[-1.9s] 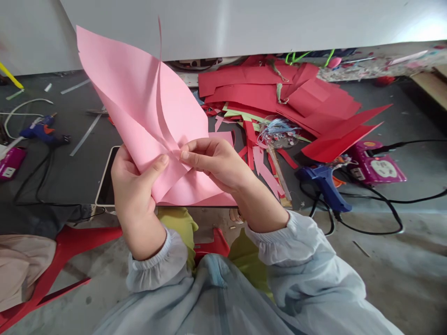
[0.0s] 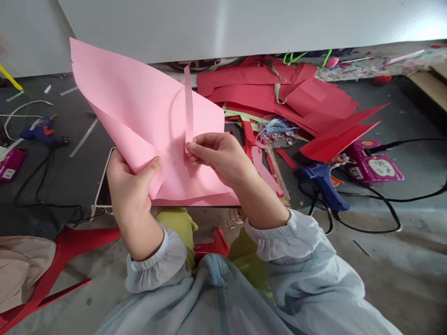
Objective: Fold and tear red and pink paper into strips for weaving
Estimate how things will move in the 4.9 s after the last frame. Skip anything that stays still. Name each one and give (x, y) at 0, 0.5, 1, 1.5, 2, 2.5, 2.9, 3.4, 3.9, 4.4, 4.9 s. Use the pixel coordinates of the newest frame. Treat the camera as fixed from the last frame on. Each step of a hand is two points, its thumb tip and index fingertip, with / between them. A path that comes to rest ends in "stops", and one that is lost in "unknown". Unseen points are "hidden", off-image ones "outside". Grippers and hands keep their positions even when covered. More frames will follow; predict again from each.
large pink paper sheet: (150, 126) (181, 161) (182, 170) stops
narrow pink paper strip: (189, 107) (220, 111) (201, 135) (168, 158) (161, 164) (192, 171) (194, 174) (194, 172) stops
left hand: (165, 156)/(141, 147) (155, 156)/(130, 147) (167, 148)/(171, 153) (159, 145)/(159, 148) (145, 147)/(150, 148) (185, 165)/(187, 175) (189, 170)/(195, 180) (189, 169)/(197, 182) (189, 169)/(197, 181) (189, 170)/(197, 182) (188, 164)/(190, 180)
right hand: (182, 145)/(190, 153) (215, 123)/(220, 129) (201, 149)/(207, 148) (198, 184)/(195, 170) (207, 201)/(200, 198) (185, 168)/(187, 163) (177, 150)/(183, 149) (176, 149)/(183, 146) (175, 150)/(183, 145) (178, 149)/(183, 143) (180, 147)/(185, 142)

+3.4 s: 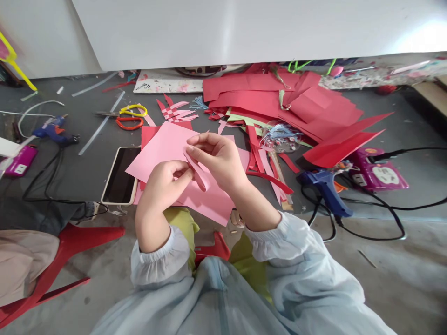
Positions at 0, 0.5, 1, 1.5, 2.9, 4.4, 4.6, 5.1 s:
narrow pink paper strip: (198, 172) (199, 172) (199, 172) (199, 170) (213, 150) (270, 150) (256, 151) (256, 151)
left hand: (195, 169)/(201, 182) (194, 170)/(202, 182) (194, 171)/(201, 182) (193, 165)/(195, 180) (220, 176)/(219, 181) (215, 165)/(209, 163) (213, 165)/(209, 162) (200, 162)/(195, 162)
right hand: (183, 149)/(189, 146) (182, 150)/(190, 146) (185, 149)/(189, 144) (187, 147)/(191, 143) (216, 123)/(223, 122) (275, 128)/(272, 123) (266, 129)/(262, 126) (247, 134)/(240, 134)

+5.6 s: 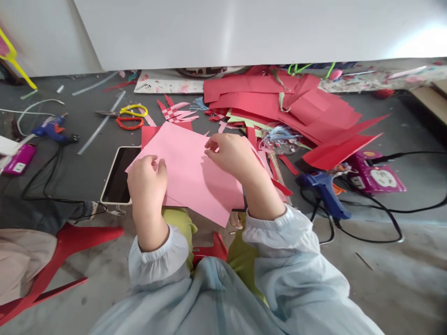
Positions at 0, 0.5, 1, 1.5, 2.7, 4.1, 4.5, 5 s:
large pink paper sheet: (187, 170) (186, 172) (173, 149) outside (196, 171) (193, 155) (192, 153) (193, 151)
left hand: (163, 161)/(160, 159) (148, 169)/(145, 157) (115, 152)/(116, 151) (16, 13)/(40, 12) (192, 205)/(197, 203) (210, 228)/(201, 202) (207, 227)/(199, 202) (204, 228)/(190, 205)
right hand: (211, 151)/(206, 150) (205, 152)/(201, 153) (226, 138)/(223, 140) (267, 112)/(264, 117) (215, 207)/(211, 203) (203, 195)/(204, 199) (196, 195)/(198, 198) (198, 193)/(199, 197)

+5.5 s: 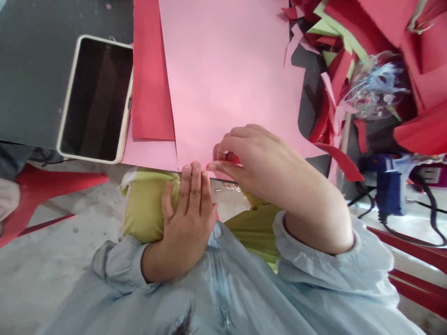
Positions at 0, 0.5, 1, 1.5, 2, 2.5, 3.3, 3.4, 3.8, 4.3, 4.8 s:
left hand: (213, 200)/(204, 172) (214, 201)/(204, 172) (214, 201)/(206, 172) (213, 201)/(203, 171) (211, 199)/(201, 171) (210, 195)/(203, 168) (204, 205)/(195, 175) (207, 209)/(203, 178) (205, 204)/(196, 174) (198, 196)/(192, 173) (201, 192)/(201, 164)
right hand: (213, 162)/(217, 164) (212, 162)/(213, 169) (206, 159)/(208, 168) (207, 158)/(210, 169) (209, 159)/(212, 171) (209, 158)/(213, 169) (209, 155)/(212, 168) (210, 155)/(212, 168) (211, 158)/(211, 168) (214, 157)/(214, 165) (227, 154)/(228, 164)

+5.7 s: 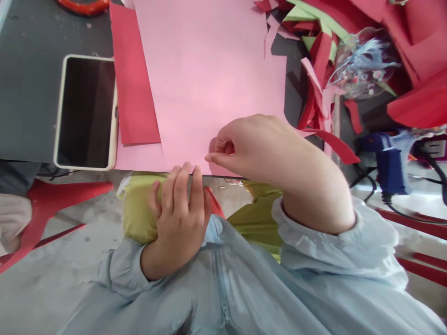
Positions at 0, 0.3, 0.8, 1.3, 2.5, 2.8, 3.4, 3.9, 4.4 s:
left hand: (203, 192)/(200, 169) (201, 195)/(200, 171) (196, 193)/(198, 168) (201, 193)/(201, 165) (202, 186)/(202, 162) (205, 187)/(214, 165) (205, 189)/(214, 165) (212, 191)/(200, 165) (203, 188)/(219, 165)
right hand: (216, 151)/(218, 161) (206, 157)/(215, 169) (232, 158)/(233, 163) (235, 154)/(239, 161) stops

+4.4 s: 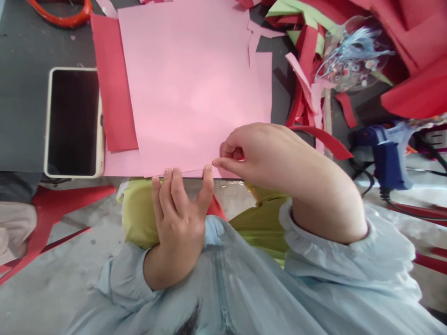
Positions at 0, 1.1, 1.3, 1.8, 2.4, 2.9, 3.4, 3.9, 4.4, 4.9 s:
large pink paper sheet: (190, 86) (188, 87) (189, 81) (193, 80) (192, 80) (190, 75) (191, 78) (191, 78) (191, 75) (194, 79)
left hand: (194, 191)/(207, 168) (192, 197)/(169, 173) (188, 192)/(158, 165) (207, 190)/(202, 164) (185, 188)/(169, 161) (190, 190)/(173, 161) (189, 191)/(169, 165) (186, 189)/(190, 165) (197, 188)/(200, 166) (198, 189)/(207, 161)
right hand: (222, 157)/(229, 165) (220, 161)/(229, 168) (216, 158)/(224, 165) (213, 156)/(221, 161) (214, 156)/(222, 162) (210, 156)/(216, 162) (210, 155)/(216, 164) (210, 155)/(217, 163) (224, 155)/(227, 161) (236, 152)/(238, 158)

